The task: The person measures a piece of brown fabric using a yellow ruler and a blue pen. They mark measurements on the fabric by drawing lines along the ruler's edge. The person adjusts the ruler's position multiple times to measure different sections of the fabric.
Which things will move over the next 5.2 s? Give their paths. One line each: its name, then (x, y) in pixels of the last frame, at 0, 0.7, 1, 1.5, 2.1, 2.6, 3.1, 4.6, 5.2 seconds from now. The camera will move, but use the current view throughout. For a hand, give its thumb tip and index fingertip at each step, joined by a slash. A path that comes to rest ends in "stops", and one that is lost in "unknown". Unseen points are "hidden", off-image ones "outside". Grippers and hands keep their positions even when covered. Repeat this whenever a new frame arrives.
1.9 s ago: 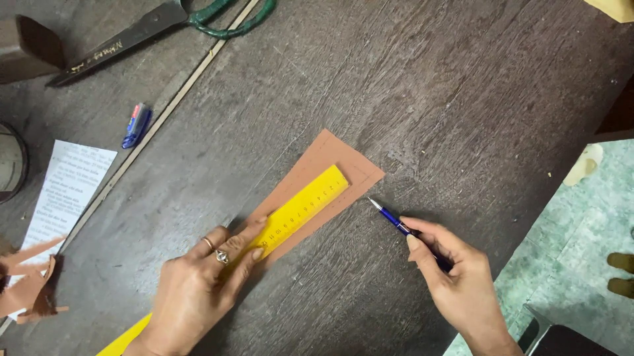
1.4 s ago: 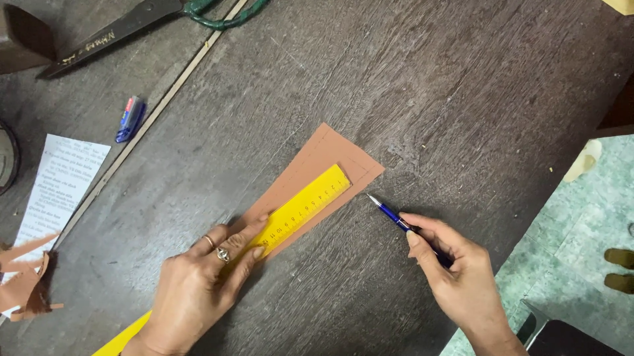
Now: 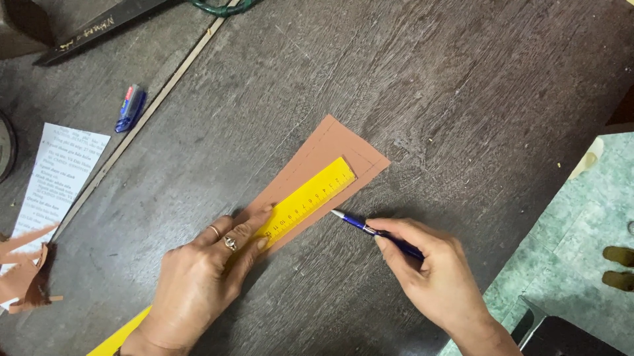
yellow ruler: (287, 214) (287, 214) (288, 214) (288, 214) (288, 213) (288, 214) (286, 216) (260, 229) (260, 229)
blue pen: (376, 233) (380, 226) (391, 219) (387, 222) (399, 215) (396, 217) (403, 214) (384, 243) (382, 244)
left hand: (259, 246)/(266, 211) (258, 245)/(266, 210) (259, 246)/(265, 210) (258, 246)/(265, 210) (259, 245)/(265, 211) (258, 246)/(265, 211) (256, 247)/(264, 212) (229, 261)/(240, 225) (229, 264)/(239, 226)
right hand: (381, 239)/(367, 225) (380, 233)/(368, 218) (389, 227)/(378, 212) (387, 228)/(376, 212) (397, 222)/(386, 208) (396, 224)/(385, 209) (402, 222)/(392, 207) (387, 252)/(377, 236) (385, 252)/(374, 237)

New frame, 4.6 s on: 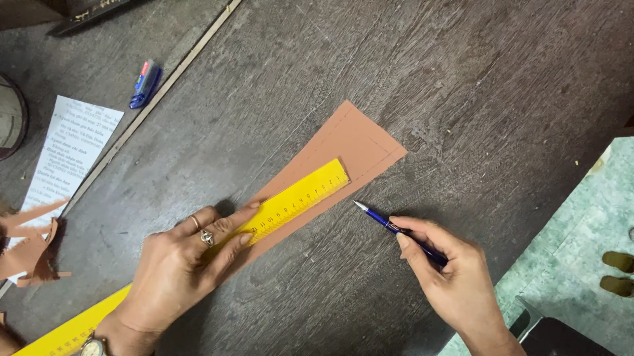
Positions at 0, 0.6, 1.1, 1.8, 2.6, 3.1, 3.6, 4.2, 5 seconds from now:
blue pen: (399, 231) (397, 232) (379, 236) (369, 237) (368, 237) (360, 238) (361, 235) (375, 240) (365, 237)
right hand: (402, 240)/(392, 225) (400, 240)/(389, 225) (383, 245)/(371, 229) (373, 245)/(359, 230) (373, 245)/(360, 230) (362, 244)/(351, 229) (362, 241)/(351, 225) (377, 249)/(367, 233) (367, 244)/(357, 228)

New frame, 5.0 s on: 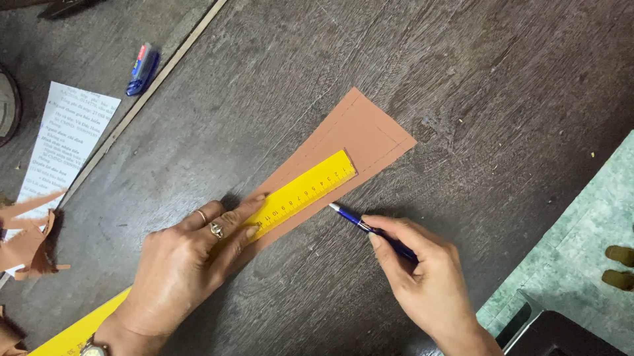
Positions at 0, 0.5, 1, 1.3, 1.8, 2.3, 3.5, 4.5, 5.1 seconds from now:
yellow ruler: (277, 205) (278, 205) (278, 205) (278, 205) (278, 205) (279, 205) (280, 204) (244, 229) (244, 228)
blue pen: (372, 231) (381, 236) (370, 236) (369, 233) (379, 228) (385, 225) (405, 215) (376, 240) (375, 242)
left hand: (247, 236)/(259, 199) (247, 236)/(258, 200) (247, 236)/(258, 200) (247, 237)/(258, 198) (248, 237)/(258, 200) (248, 236)/(259, 198) (248, 236)/(258, 199) (212, 259)/(223, 225) (212, 259)/(223, 226)
right hand: (375, 239)/(364, 221) (384, 244)/(377, 224) (371, 241)/(362, 223) (369, 238)/(361, 220) (378, 233)/(370, 216) (386, 229)/(377, 211) (402, 222)/(395, 204) (379, 247)/(372, 229) (378, 249)/(370, 231)

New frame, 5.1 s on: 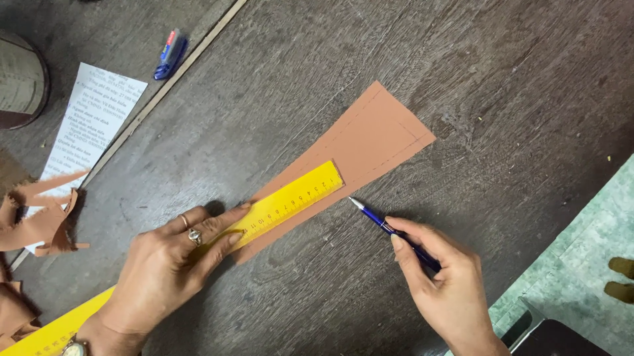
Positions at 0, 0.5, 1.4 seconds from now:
blue pen: (393, 233) (380, 239) (357, 243)
right hand: (396, 240)/(388, 222) (383, 246)/(374, 229) (360, 251)/(351, 233)

